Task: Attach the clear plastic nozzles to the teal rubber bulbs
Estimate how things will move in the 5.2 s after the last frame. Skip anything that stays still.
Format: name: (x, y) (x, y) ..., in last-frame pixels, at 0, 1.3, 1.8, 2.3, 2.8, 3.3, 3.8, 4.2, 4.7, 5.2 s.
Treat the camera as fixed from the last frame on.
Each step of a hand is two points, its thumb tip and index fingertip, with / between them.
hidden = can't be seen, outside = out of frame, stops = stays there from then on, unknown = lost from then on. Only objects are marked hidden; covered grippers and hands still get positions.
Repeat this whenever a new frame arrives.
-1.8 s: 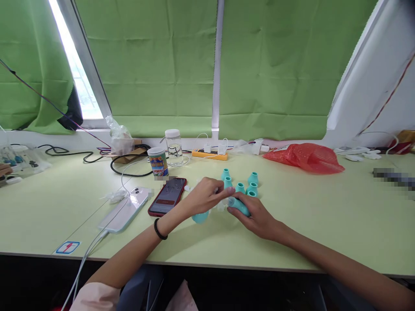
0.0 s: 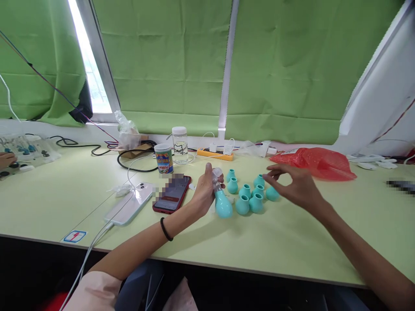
teal rubber bulb: (223, 206) (240, 208) (243, 201) (241, 202) (240, 207) (247, 193) (245, 190) (244, 188) (247, 190) (251, 186)
clear plastic nozzle: (217, 177) hidden (229, 194) (228, 191) (226, 195) (235, 182) (235, 181) (234, 181) (232, 184) (237, 180)
left hand: (210, 163)/(219, 180) (224, 172)/(216, 184) (218, 185)/(217, 182) (213, 160)/(220, 171) (225, 176)/(220, 186) (234, 183)/(234, 188) (232, 184)/(235, 188) (229, 185)/(229, 190) (225, 186)/(221, 188) (221, 181)/(222, 183)
right hand: (264, 182)/(265, 174) (236, 210)/(239, 208) (238, 203)/(243, 204) (233, 203)/(235, 207) (232, 209)/(235, 211) (238, 193)/(239, 193) (239, 189)/(243, 185) (241, 186)/(245, 183) (238, 192)/(244, 197) (241, 188)/(248, 194)

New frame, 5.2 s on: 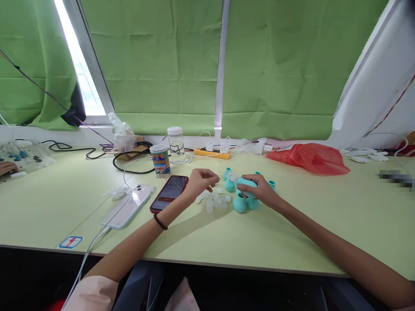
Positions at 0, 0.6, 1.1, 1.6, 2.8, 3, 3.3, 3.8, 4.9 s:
teal rubber bulb: (246, 184) (240, 197) (238, 207) (252, 179) (268, 180) stops
teal rubber bulb: (240, 203) (240, 203) (240, 203) (240, 203) (240, 203) (240, 203) (240, 203) (239, 204) (238, 193)
clear plastic nozzle: (233, 178) (225, 192) (225, 202) (219, 184) hidden hidden hidden hidden (224, 183)
left hand: (217, 180)/(218, 182) (225, 182)/(224, 190) (232, 193)/(217, 202) (221, 177)/(216, 190) (232, 210)/(232, 188) (232, 221)/(233, 192) (226, 207)/(226, 194) (223, 200)/(224, 191) (231, 188)/(228, 181)
right hand: (237, 186)/(244, 192) (231, 200)/(232, 202) (231, 212)/(229, 214) (246, 183)/(244, 183) (268, 174)/(266, 175) (268, 170)/(267, 168) (254, 187)/(251, 182) (235, 207)/(232, 201) (234, 195)/(235, 191)

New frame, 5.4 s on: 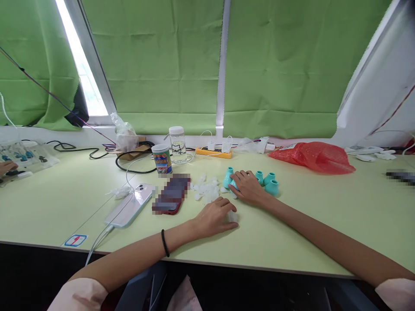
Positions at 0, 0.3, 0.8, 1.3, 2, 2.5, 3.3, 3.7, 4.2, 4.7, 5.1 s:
teal rubber bulb: (255, 200) (255, 200) (255, 200) (255, 200) (255, 200) (255, 200) (255, 200) (257, 184) (253, 159) (252, 169) (252, 169)
teal rubber bulb: (230, 172) (222, 170) (215, 171) (214, 172) (217, 173) (216, 171) (218, 169) (217, 162) (217, 167) (216, 169) (217, 170)
teal rubber bulb: (228, 182) (220, 180) hidden hidden (225, 182) stops
left hand: (237, 226)/(237, 214) (235, 223)/(235, 212) (234, 222)/(233, 211) (236, 212)/(232, 200) (213, 174)/(216, 171) (225, 168)/(226, 163) (221, 165)/(222, 162) (218, 169)/(216, 161) (219, 171)/(218, 161) (217, 171)/(218, 163) (222, 166)/(222, 160)
right hand: (229, 183)/(231, 176) (224, 179)/(228, 172) (219, 175)/(221, 170) (216, 181)/(222, 177) (228, 161)/(230, 157) unknown

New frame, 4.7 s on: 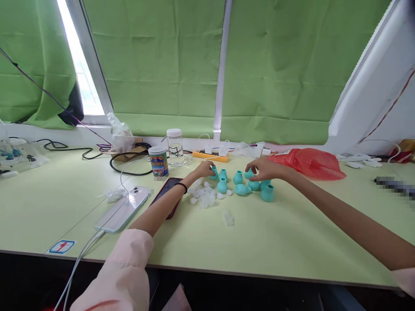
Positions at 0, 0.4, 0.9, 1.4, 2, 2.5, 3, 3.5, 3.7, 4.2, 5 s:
teal rubber bulb: (222, 187) (222, 187) (223, 176) stops
clear plastic nozzle: (228, 219) (228, 219) (228, 219) (228, 219) (228, 219) (227, 225) (230, 208) (228, 203) stops
left hand: (214, 175)/(215, 167) (219, 170)/(219, 164) (230, 172)/(226, 168) (227, 165)/(224, 161) (222, 166)/(220, 162) (211, 199)/(210, 199) (203, 211)/(206, 215) (227, 210)/(229, 206) (227, 207)/(229, 201) (230, 203)/(231, 202) (225, 204)/(230, 195)
right hand: (250, 178)/(247, 171) (245, 190)/(243, 183) (245, 186)/(238, 180) (245, 174)/(241, 168) (228, 192)/(225, 188) (229, 219)/(223, 208) (227, 203)/(224, 203) (231, 203)/(228, 197) (232, 201)/(226, 198) (232, 200)/(226, 203) (233, 197)/(226, 200)

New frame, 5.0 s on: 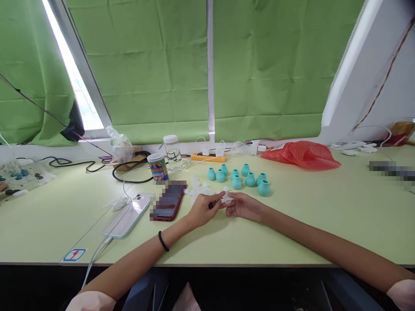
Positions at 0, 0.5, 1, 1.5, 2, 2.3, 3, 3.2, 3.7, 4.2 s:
clear plastic nozzle: (226, 199) (227, 199) (228, 197) (227, 194) (228, 194) (229, 200) (228, 199) (228, 199) (228, 199) (234, 190)
left hand: (220, 202)/(225, 193) (218, 205)/(226, 195) (215, 202)/(225, 190) (216, 203)/(224, 187) (199, 188)/(207, 183) (195, 191)/(199, 190) (197, 190)/(201, 189) (197, 192)/(202, 192) (200, 194)/(203, 192) (210, 203)/(211, 197)
right hand: (228, 195)/(222, 198) (228, 196)/(223, 198) (229, 192)/(224, 195) (230, 189)/(227, 192) (228, 193)/(226, 192) (226, 201)/(226, 199) (226, 200)/(224, 199) (226, 200)/(224, 199) (227, 199)/(224, 197) (230, 190)/(232, 192)

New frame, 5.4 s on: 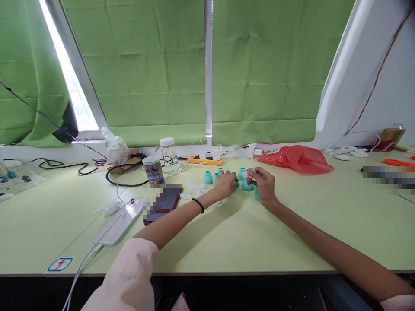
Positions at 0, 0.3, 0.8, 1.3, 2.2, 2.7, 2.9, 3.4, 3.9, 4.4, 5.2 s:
teal rubber bulb: (235, 182) (227, 193) (221, 218) (218, 219) (217, 222) (219, 224) (220, 223) (220, 225) (218, 220) (218, 220) (220, 227)
clear plastic nozzle: (247, 175) (252, 174) (234, 207) (230, 214) (227, 219) (227, 222) (228, 221) (231, 220) (228, 216) (230, 219) (230, 214)
left hand: (239, 185)/(235, 180) (232, 195)/(230, 188) (229, 223)/(223, 220) (224, 223)/(221, 225) (220, 226)/(217, 224) (219, 228)/(217, 222) (219, 227)/(218, 222) (231, 227)/(228, 218) (226, 222)/(229, 219) (229, 220)/(232, 222) (226, 213)/(233, 217)
right hand: (247, 171)/(248, 174) (253, 170)/(251, 176) (239, 212)/(235, 207) (234, 219)/(226, 212) (229, 224)/(222, 217) (228, 226)/(224, 223) (227, 225)/(223, 223) (223, 195)/(221, 188) (241, 214)/(234, 209) (240, 224)/(236, 219) (240, 216)/(233, 208)

